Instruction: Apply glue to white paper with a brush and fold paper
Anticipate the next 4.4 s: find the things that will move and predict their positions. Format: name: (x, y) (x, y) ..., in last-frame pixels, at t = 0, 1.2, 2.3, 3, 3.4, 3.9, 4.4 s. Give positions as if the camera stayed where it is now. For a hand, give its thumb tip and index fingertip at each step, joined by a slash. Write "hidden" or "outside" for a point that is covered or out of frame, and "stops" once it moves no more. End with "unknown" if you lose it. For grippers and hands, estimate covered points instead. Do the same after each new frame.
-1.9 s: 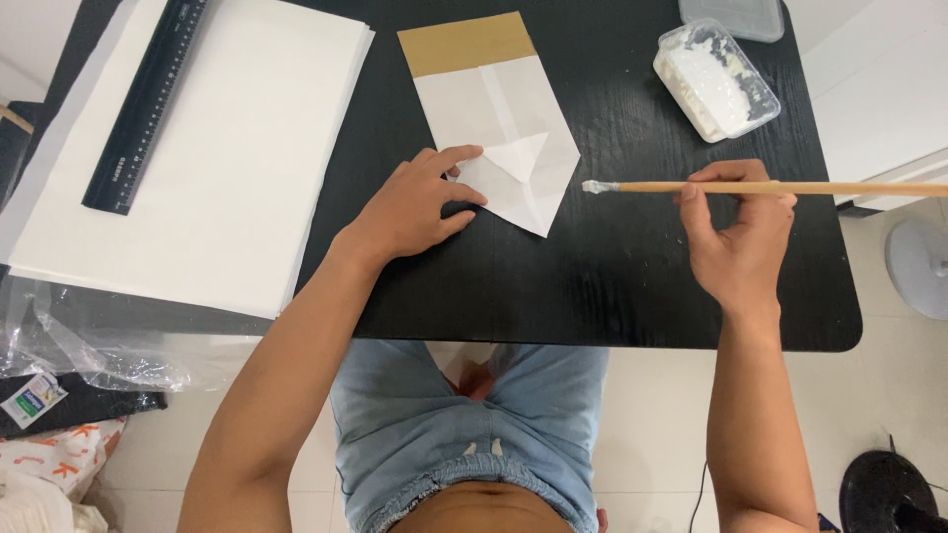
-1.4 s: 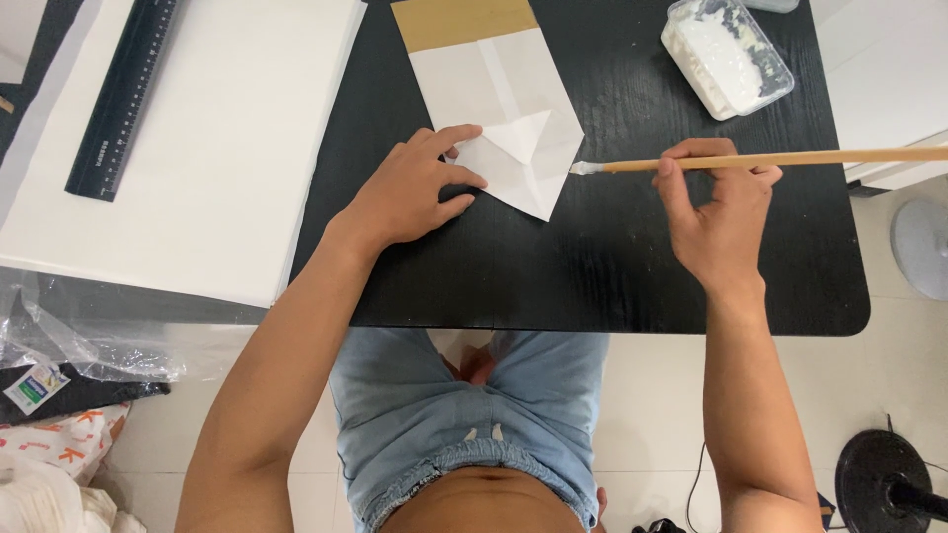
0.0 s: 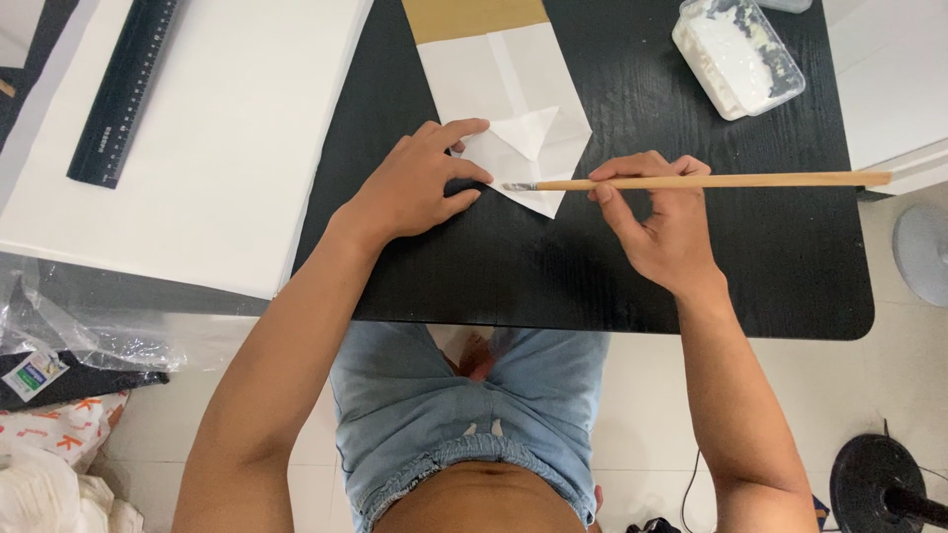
wooden glue brush: (699, 181) (720, 176) (853, 114) (894, 73) (901, 79) (761, 145) (763, 147)
right hand: (599, 183)/(590, 180) (612, 178)/(604, 177) (808, 103)/(803, 104) (869, 65)/(865, 77) (902, 64)/(888, 77) (688, 146)/(681, 164) (681, 145)/(676, 155)

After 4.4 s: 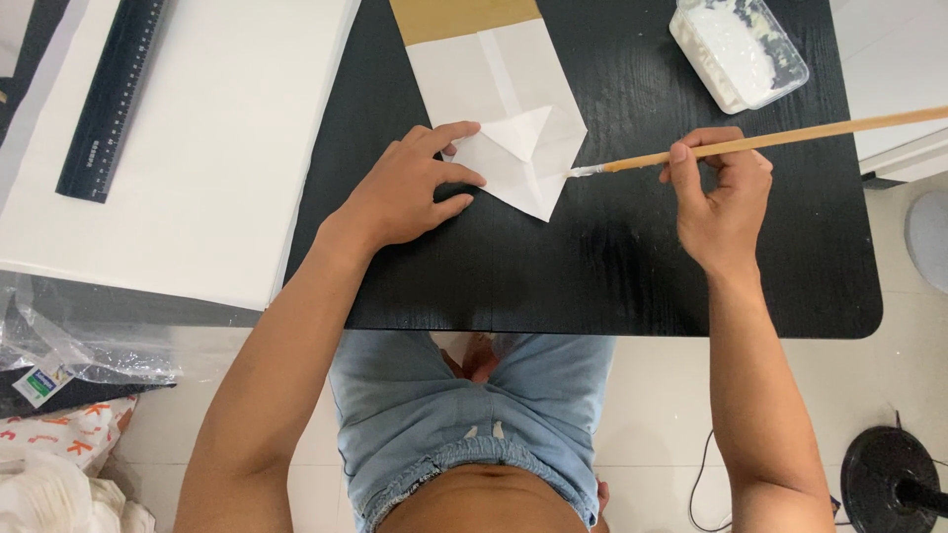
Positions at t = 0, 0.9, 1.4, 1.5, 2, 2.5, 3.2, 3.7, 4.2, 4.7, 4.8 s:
wooden glue brush: (763, 141) (765, 154) (766, 151) (762, 153) (724, 169) (728, 180) (747, 186) (720, 184) (731, 198) (779, 181) (761, 186)
right hand: (678, 140)/(673, 150) (661, 160)/(658, 166) (659, 154)/(655, 162) (651, 160)/(647, 168) (615, 175)/(610, 180) (618, 192)/(616, 196) (632, 181)/(633, 183) (620, 182)/(617, 178) (631, 196)/(627, 196) (665, 167)/(667, 166) (646, 167)/(647, 167)

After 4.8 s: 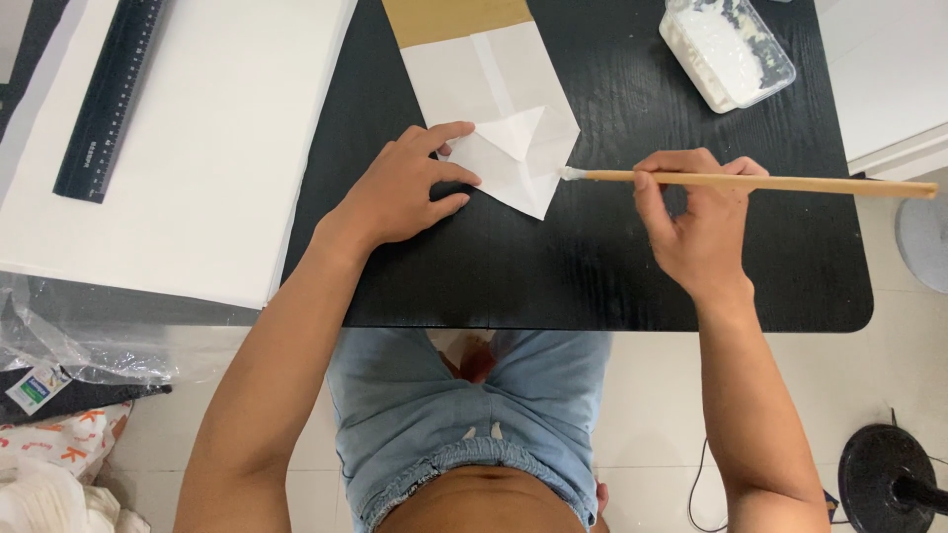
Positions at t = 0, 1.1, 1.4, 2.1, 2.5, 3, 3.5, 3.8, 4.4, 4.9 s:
wooden glue brush: (748, 182) (756, 176) (889, 103) (771, 126) stops
left hand: (463, 198)/(475, 189) (464, 200)/(477, 190) (465, 193)/(484, 167) (497, 211)/(507, 134) (514, 208)/(520, 139) (506, 187)/(515, 138) (500, 194)/(499, 168) (498, 202)/(498, 164) (494, 188)/(507, 137) (493, 188)/(508, 132)
right hand: (638, 166)/(639, 166) (660, 178)/(652, 184) (876, 88)/(863, 81) (756, 113)/(793, 83) (714, 171)/(762, 140) (584, 240)/(567, 226) (583, 228)/(545, 203) (570, 219)/(533, 189) (558, 207)/(525, 172) (538, 210)/(510, 171)

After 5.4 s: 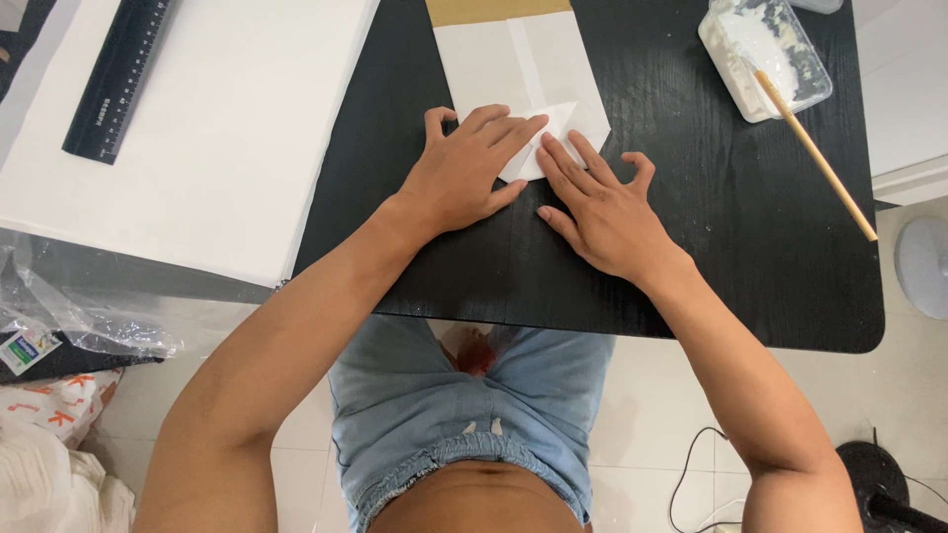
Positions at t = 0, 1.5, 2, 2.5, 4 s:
white folded paper bag with brown band: (515, 80) (508, 72) (508, 74) (509, 73) (498, 63)
right hand: (540, 208)/(537, 151) (533, 210)/(541, 134) (523, 217)/(524, 149) (536, 224)/(529, 163) (558, 146)/(552, 121)

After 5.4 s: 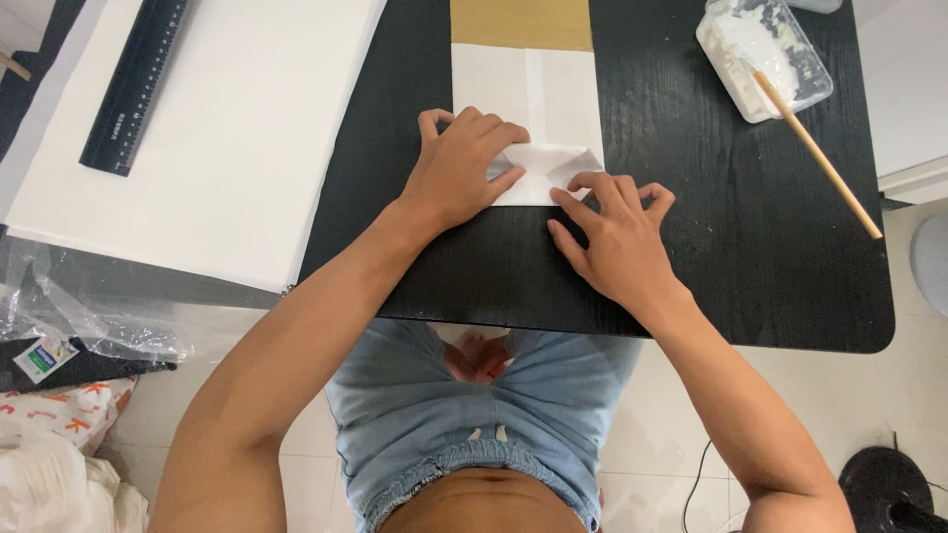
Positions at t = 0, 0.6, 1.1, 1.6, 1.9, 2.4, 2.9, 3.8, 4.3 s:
wooden glue brush: (807, 142) (807, 142) (807, 142) (807, 142) (807, 142) (807, 142) (807, 142) (876, 84) (918, 49)
left hand: (520, 166)/(527, 141) (516, 151)/(529, 143) (511, 158)/(525, 152) (505, 196)/(503, 193) (503, 205)/(492, 206) (498, 192)/(493, 187) (490, 147)/(495, 148) (522, 203)/(523, 172) (523, 202)/(520, 173)
right hand: (556, 221)/(557, 200) (505, 258)/(508, 207) (588, 191)/(582, 156) (579, 204)/(574, 193) (573, 218)/(565, 206) (578, 205)/(574, 185) (582, 165)/(578, 147) (834, 100)/(891, 73) (929, 51)/(919, 40)

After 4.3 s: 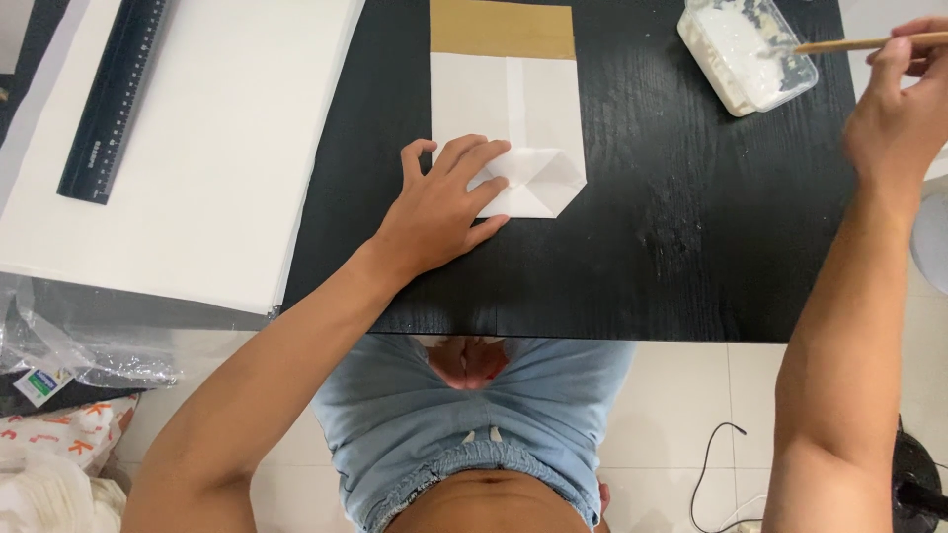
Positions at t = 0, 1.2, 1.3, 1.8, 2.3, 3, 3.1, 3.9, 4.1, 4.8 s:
wooden glue brush: (896, 43) (714, 182) (708, 184) (696, 189) (698, 212) (756, 200) (781, 197) (804, 130) (785, 137) (785, 137)
white folded paper bag with brown band: (505, 105) (504, 109) (504, 109) (503, 110) (500, 110) (502, 107) (502, 108) (501, 106) (499, 108) (510, 210)
left hand: (503, 215)/(498, 186) (501, 218)/(492, 193) (501, 219)/(491, 191) (502, 218)/(496, 183) (498, 211)/(505, 154) (510, 185)/(517, 128) (512, 183)/(520, 133) (510, 204)/(513, 178) (512, 244)/(510, 193) (482, 364)/(506, 314)
right hand: (908, 44)/(897, 33) (700, 169)/(691, 174) (691, 174)/(684, 179) (676, 179)/(670, 180) (678, 202)/(674, 196) (765, 188)/(764, 182) (798, 190)/(793, 188) (787, 134)/(815, 100) (751, 177)/(799, 133) (617, 375)/(585, 371)

